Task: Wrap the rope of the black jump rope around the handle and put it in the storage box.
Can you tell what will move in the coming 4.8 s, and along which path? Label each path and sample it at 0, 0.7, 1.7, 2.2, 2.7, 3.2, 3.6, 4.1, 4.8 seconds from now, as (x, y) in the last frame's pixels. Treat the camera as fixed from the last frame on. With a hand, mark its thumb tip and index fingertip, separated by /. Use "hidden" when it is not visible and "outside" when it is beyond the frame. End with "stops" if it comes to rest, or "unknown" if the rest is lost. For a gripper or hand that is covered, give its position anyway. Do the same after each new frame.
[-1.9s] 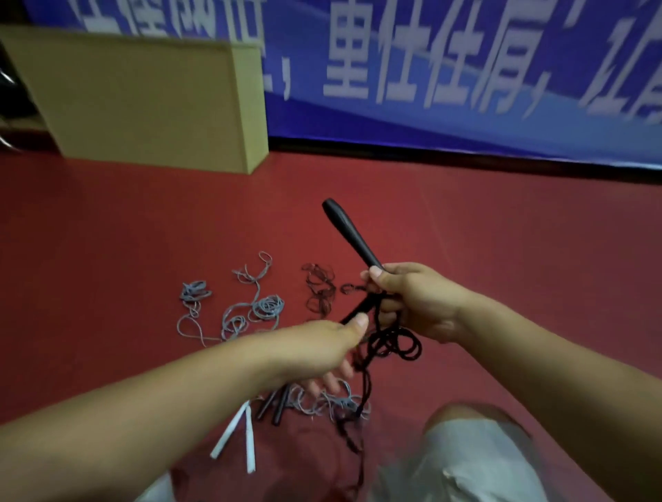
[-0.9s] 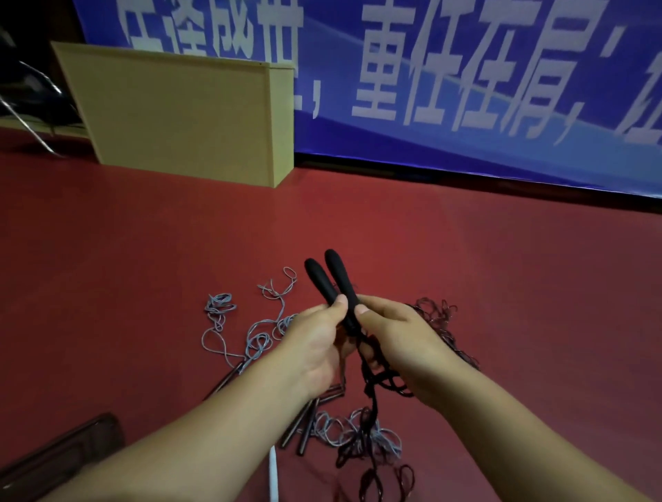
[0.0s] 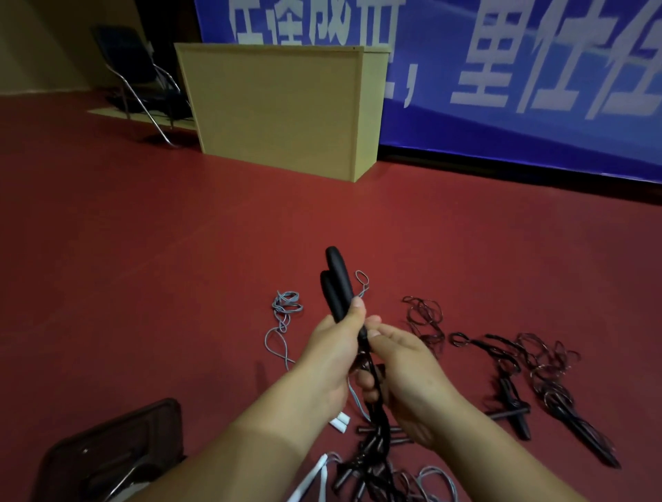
black jump rope with thick handles: (350, 311) (339, 316) (297, 274) (355, 345) (389, 380) (407, 335) (347, 303) (321, 303) (383, 391)
left hand: (362, 299)/(369, 315) (346, 290)/(356, 295) (304, 273)/(300, 280) (354, 358)/(343, 368) unknown
right hand: (366, 331)/(340, 335) (352, 327)/(336, 349) (432, 374)/(410, 361) (444, 309)/(428, 311) (461, 302)/(461, 289) (434, 327)/(445, 357) (412, 331)/(422, 364) (419, 355)/(416, 390) (416, 341)/(411, 350)

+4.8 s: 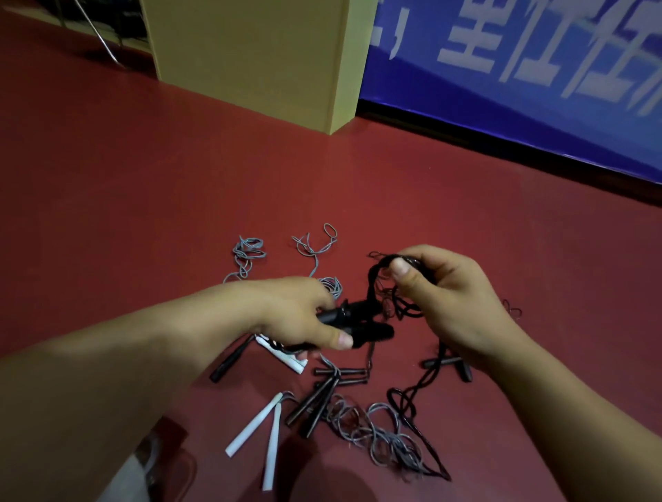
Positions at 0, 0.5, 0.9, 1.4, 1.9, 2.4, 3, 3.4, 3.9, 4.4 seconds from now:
black jump rope with thick handles: (350, 321) (398, 357) (368, 256) (339, 244) (316, 247) (379, 319) (395, 318) (397, 314) (408, 286) (353, 224)
left hand: (351, 341)/(326, 340) (393, 378)/(387, 373) (378, 269)/(380, 285) (349, 250)/(345, 257) (330, 259)/(316, 263) (384, 329)/(373, 331) (372, 316)/(368, 339) (385, 320)/(375, 339) (405, 299)/(406, 315) (349, 232)/(351, 246)
right hand: (393, 263)/(386, 276) (384, 281)/(404, 282) (374, 280)/(376, 321) (371, 301)/(365, 308) (378, 303)/(369, 305) (395, 276)/(396, 283) (408, 263)/(416, 281) (405, 263)/(418, 280) (401, 273)/(395, 285) (388, 262)/(380, 283)

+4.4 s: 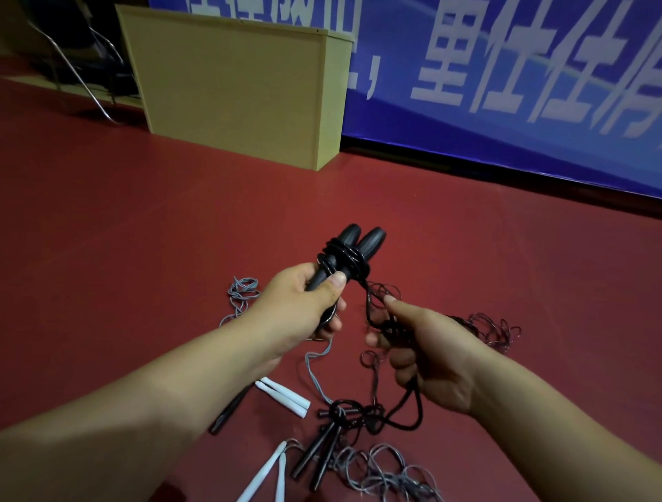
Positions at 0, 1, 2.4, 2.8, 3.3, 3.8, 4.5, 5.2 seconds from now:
black jump rope with thick handles: (342, 265) (295, 252) (430, 358) (365, 290) (316, 268) (343, 315) (413, 379) (349, 268)
left hand: (339, 274)/(342, 287) (294, 261)/(294, 272) (411, 374)/(400, 382) (354, 307)/(358, 315) (309, 282)/(302, 281) (333, 328)/(319, 327) (386, 390)/(386, 394) (342, 288)/(343, 298)
right hand: (380, 299)/(374, 321) (383, 311)/(389, 338) (402, 299)/(407, 312) (366, 316)/(368, 331) (353, 318)/(371, 346) (388, 291)/(382, 315) (396, 311)/(409, 323) (377, 309)/(376, 335)

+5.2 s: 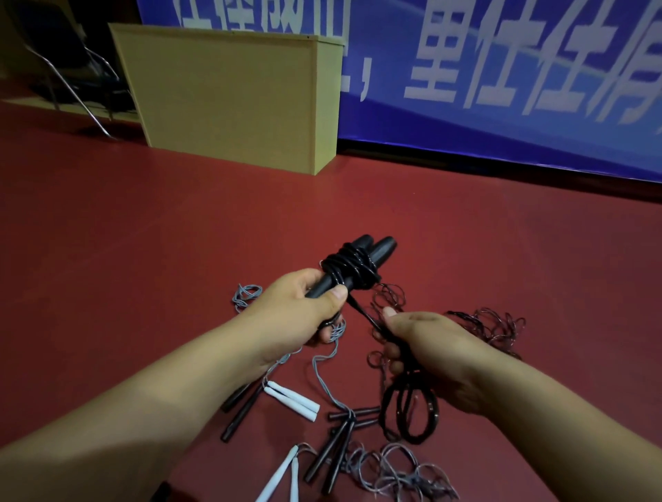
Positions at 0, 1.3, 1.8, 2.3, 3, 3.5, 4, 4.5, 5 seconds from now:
black jump rope with thick handles: (349, 270) (385, 372) (407, 338) (353, 286) (322, 285) (376, 373) (413, 371) (347, 270) (334, 278)
left hand: (343, 290)/(344, 299) (364, 382)/(363, 374) (368, 361)/(378, 365) (340, 290)/(337, 316) (312, 296)/(300, 297) (354, 379)/(354, 365) (374, 379)/(387, 373) (333, 285)/(337, 295) (319, 290)/(313, 294)
right hand: (379, 309)/(378, 335) (383, 315)/(384, 321) (387, 318)/(390, 316) (354, 348)/(342, 340) (359, 334)/(349, 326) (369, 335)/(366, 322) (387, 310)/(394, 329) (353, 330)/(359, 341) (351, 331)/(375, 362)

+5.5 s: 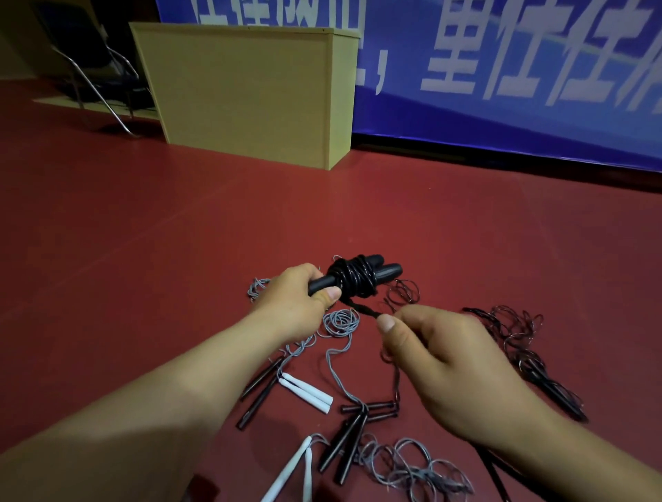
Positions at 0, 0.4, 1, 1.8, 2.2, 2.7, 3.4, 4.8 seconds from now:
black jump rope with thick handles: (354, 276) (407, 372) (460, 361) (352, 294) (348, 316) (418, 374) (421, 333) (375, 327)
left hand: (335, 288)/(322, 295) (386, 368)/(374, 351) (418, 354)/(413, 357) (334, 295)/(321, 303) (336, 305)/(314, 307) (387, 343)/(385, 345) (388, 295)/(384, 291) (414, 317)/(419, 316)
right hand: (380, 315)/(404, 359) (413, 302)/(405, 299) (436, 277)/(445, 293) (368, 355)/(384, 366) (377, 331)/(408, 367) (424, 290)/(433, 322) (432, 272)/(424, 305) (414, 294)/(411, 329)

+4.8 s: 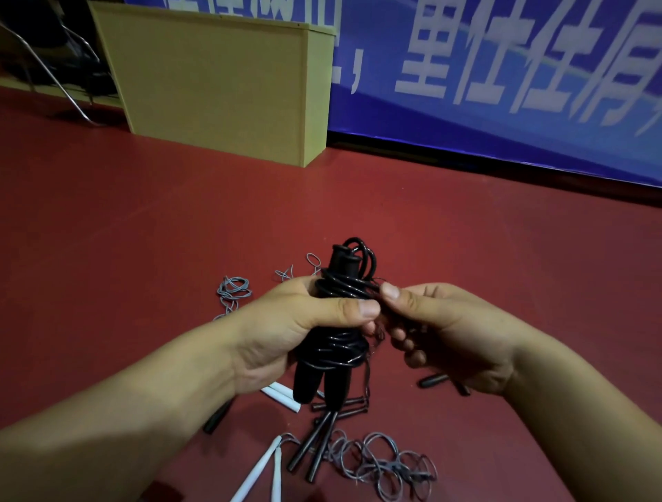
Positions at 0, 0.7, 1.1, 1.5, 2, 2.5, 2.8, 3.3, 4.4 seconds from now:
black jump rope with thick handles: (337, 326) (344, 330) (348, 337) (333, 355) (324, 374) (334, 369) (327, 358) (313, 366) (177, 375)
left hand: (374, 315)/(379, 314) (366, 307)/(372, 298) (349, 305)/(385, 293) (387, 307)/(394, 309) (380, 337)/(375, 341) (385, 317)/(379, 331) (375, 305)/(362, 324) (369, 303)/(344, 330) (238, 312)/(218, 343)
right hand: (375, 293)/(373, 327) (389, 280)/(375, 274) (385, 280)/(379, 258) (377, 287)/(363, 279) (372, 296)/(355, 305) (374, 294)/(375, 297) (377, 293)/(368, 288) (364, 300)/(360, 287) (242, 277)/(238, 279)

